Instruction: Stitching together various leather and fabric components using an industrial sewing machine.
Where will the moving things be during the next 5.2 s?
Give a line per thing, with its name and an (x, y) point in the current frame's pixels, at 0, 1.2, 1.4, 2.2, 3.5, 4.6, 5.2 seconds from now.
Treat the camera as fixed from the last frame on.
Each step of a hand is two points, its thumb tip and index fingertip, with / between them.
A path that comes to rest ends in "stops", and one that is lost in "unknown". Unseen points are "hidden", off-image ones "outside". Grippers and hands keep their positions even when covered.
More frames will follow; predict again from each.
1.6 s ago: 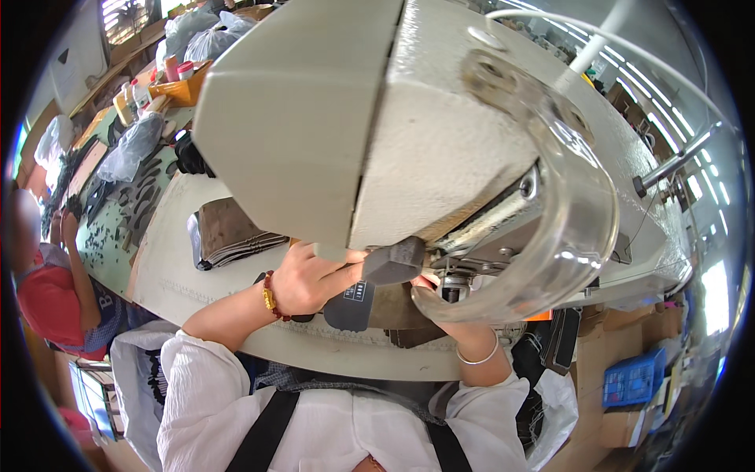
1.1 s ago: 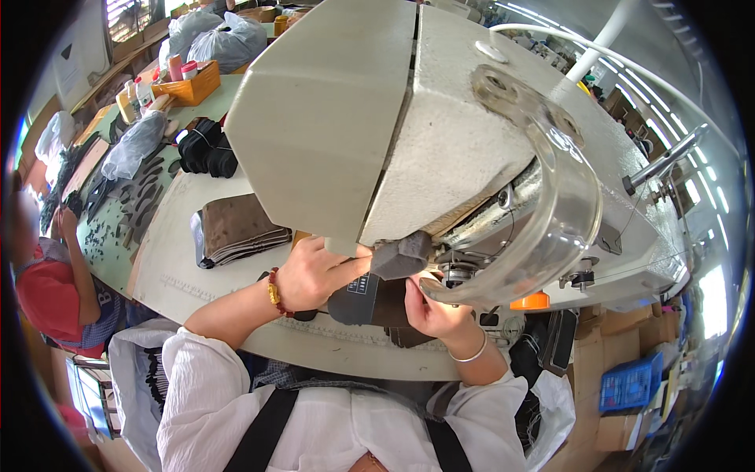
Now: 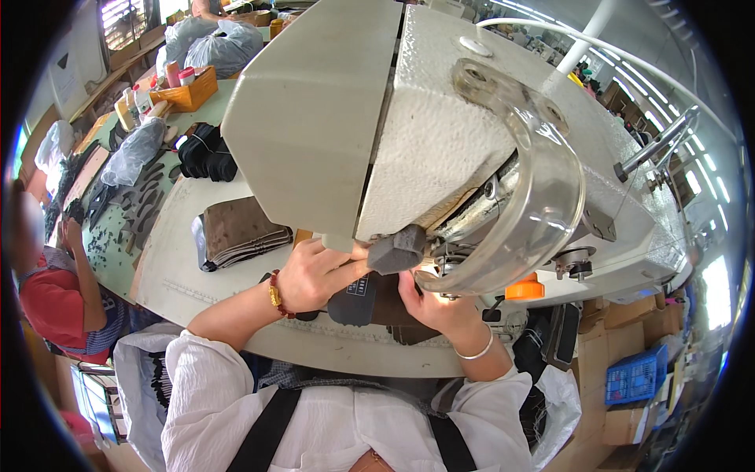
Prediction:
brown fabric panel: (394, 302) (396, 283) (398, 283) (402, 287) hidden hidden hidden
left hand: (353, 274)/(364, 264) (347, 296)/(358, 273) (344, 297)/(358, 277) (354, 286)/(365, 280) (345, 257)/(354, 258) (338, 269)/(345, 273) (340, 267)/(337, 264)
right hand: (415, 274)/(404, 267) (394, 316)/(387, 312) (395, 315)/(391, 310) (389, 318)/(383, 312) (398, 283)/(379, 277) (401, 297)/(392, 273) (409, 301)/(409, 266)

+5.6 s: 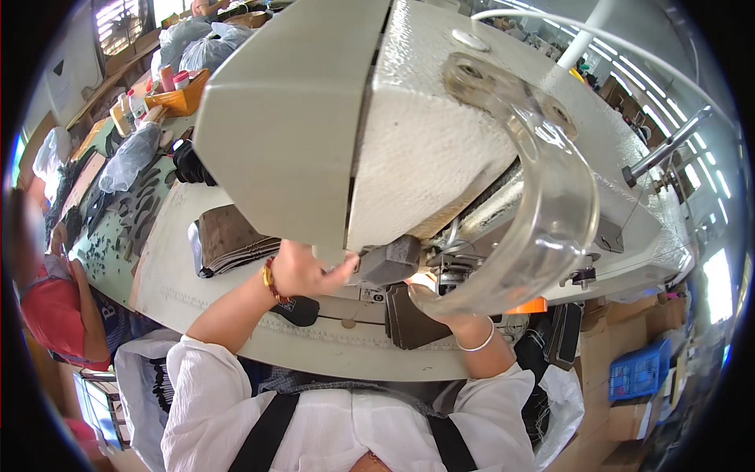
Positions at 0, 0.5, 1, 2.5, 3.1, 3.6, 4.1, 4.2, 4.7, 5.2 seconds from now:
black printed label patch: (296, 309) (296, 309) (296, 309) (294, 294) (376, 315) (360, 311) (356, 309) (356, 309) (351, 303) (351, 300)
brown fabric panel: (415, 321) (415, 321) (415, 321) (416, 317) (417, 315) (393, 314) (392, 313) (391, 312) (396, 308) (393, 304)
left hand: (344, 250)/(350, 243) (307, 166)/(311, 153) (200, 213)/(203, 204) (276, 287)/(292, 267) (354, 288)/(374, 279) (348, 284)/(354, 279) (343, 287)/(344, 278) (346, 286)/(346, 275) (347, 278)/(360, 268) (345, 278)/(355, 267)
right hand: (425, 258)/(418, 257) (409, 320)/(401, 312) (427, 323)/(431, 290) (429, 294)/(429, 287) (414, 280)/(416, 270) (414, 289)/(415, 281) (409, 293)/(410, 287) (410, 296)/(411, 291) (444, 281)/(425, 271) (464, 265)/(439, 257)

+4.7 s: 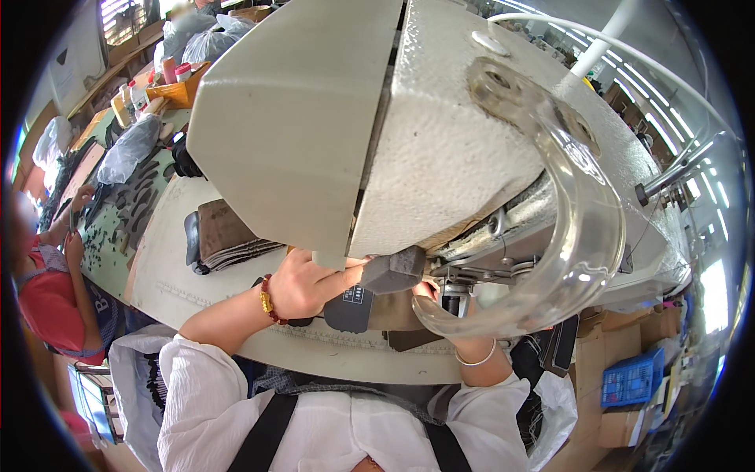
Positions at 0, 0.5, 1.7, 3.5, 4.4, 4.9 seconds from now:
left hand: (345, 280)/(359, 271) (344, 280)/(354, 270) (346, 293)/(362, 285) (339, 267)/(350, 268) (337, 274)/(345, 277) (338, 265)/(345, 267)
right hand: (444, 285)/(424, 275) (464, 270)/(439, 261) (395, 331)/(391, 325) (392, 298)/(381, 293) (393, 302)/(381, 297) (398, 298)/(391, 288)

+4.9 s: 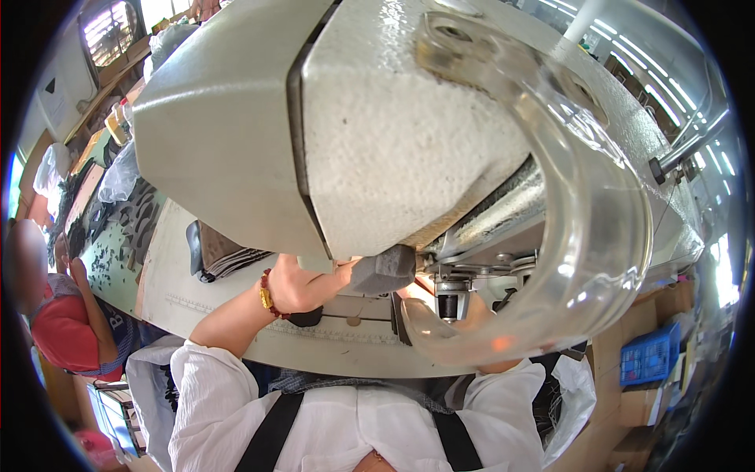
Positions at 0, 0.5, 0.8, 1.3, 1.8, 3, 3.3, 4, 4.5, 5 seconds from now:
black printed label patch: hidden hidden hidden hidden (232, 200) (193, 243) stops
brown fabric panel: hidden hidden hidden hidden (245, 201) (216, 240) stops
black printed label patch: hidden (296, 309) (296, 309) (296, 309) (296, 309) (296, 307) (290, 286) (357, 317) stops
brown fabric panel: hidden hidden hidden (423, 306) (423, 306) (419, 313) (399, 305) stops
left hand: (340, 262)/(347, 264) (341, 257)/(343, 252) (343, 261)/(342, 250) (342, 195)/(340, 172) (238, 175)/(240, 160) (282, 312)/(288, 299) (277, 284)/(288, 262) (347, 286)/(357, 279) (346, 290)/(343, 283) (349, 283)/(345, 278)
right hand: (403, 291)/(396, 281) (406, 286)/(402, 272) (407, 284)/(405, 266) (444, 306)/(449, 282) (437, 322)/(435, 274) (439, 286)/(443, 283) (428, 276)/(413, 269) (417, 291)/(415, 277) (418, 295)/(421, 269) (458, 291)/(432, 263)

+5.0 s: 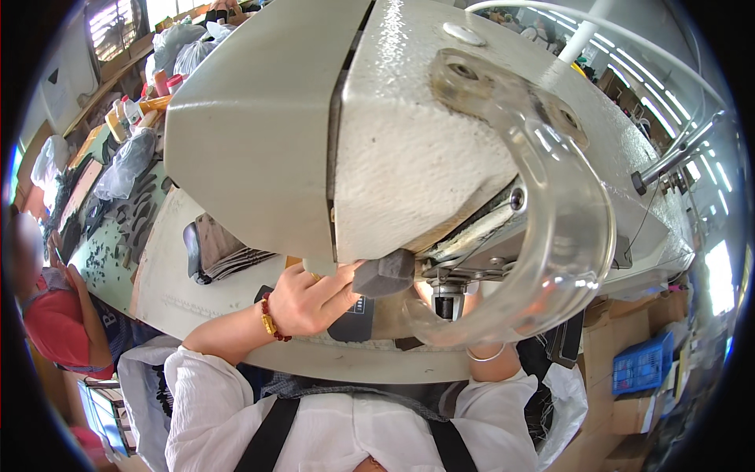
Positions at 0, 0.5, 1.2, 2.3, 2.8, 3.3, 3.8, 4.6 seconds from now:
black printed label patch: (352, 316) (348, 315) (336, 298) (354, 297) (355, 301) hidden hidden hidden
brown fabric panel: (393, 316) (399, 313) (382, 309) (400, 300) (395, 307) hidden hidden hidden
left hand: (346, 289)/(342, 284) (344, 286)/(354, 276) (344, 293)/(352, 273) (349, 304)/(357, 298) (342, 307)/(356, 298) (343, 288)/(352, 283) (335, 272)/(346, 270) (336, 273)/(342, 277)
right hand: (451, 298)/(426, 271) (445, 280)/(426, 273) (380, 330)/(374, 298) (390, 326)/(388, 326) (379, 330)/(384, 342) (395, 307)/(379, 301) (390, 298)/(385, 283) (413, 287)/(402, 273)

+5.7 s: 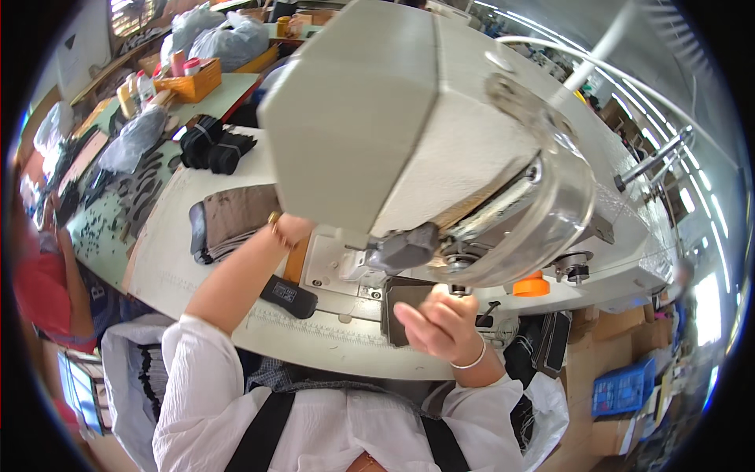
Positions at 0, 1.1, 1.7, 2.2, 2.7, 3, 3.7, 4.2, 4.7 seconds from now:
black printed label patch: (288, 296) (288, 296) (288, 296) (286, 293) (287, 293) (287, 293) (291, 291) (348, 308) (370, 310)
left hand: (361, 198)/(366, 180) (233, 221)/(234, 201) (288, 299)/(298, 281) (270, 305)/(286, 282) (268, 302)/(281, 283) (267, 297)/(279, 283) (273, 290)/(279, 285) (329, 294)/(345, 285) (354, 285)/(367, 283)
right hand: (410, 307)/(394, 305) (494, 326)/(456, 302) outside outside outside outside (412, 325)/(419, 289) (416, 297)/(419, 282) (441, 289)/(421, 275)

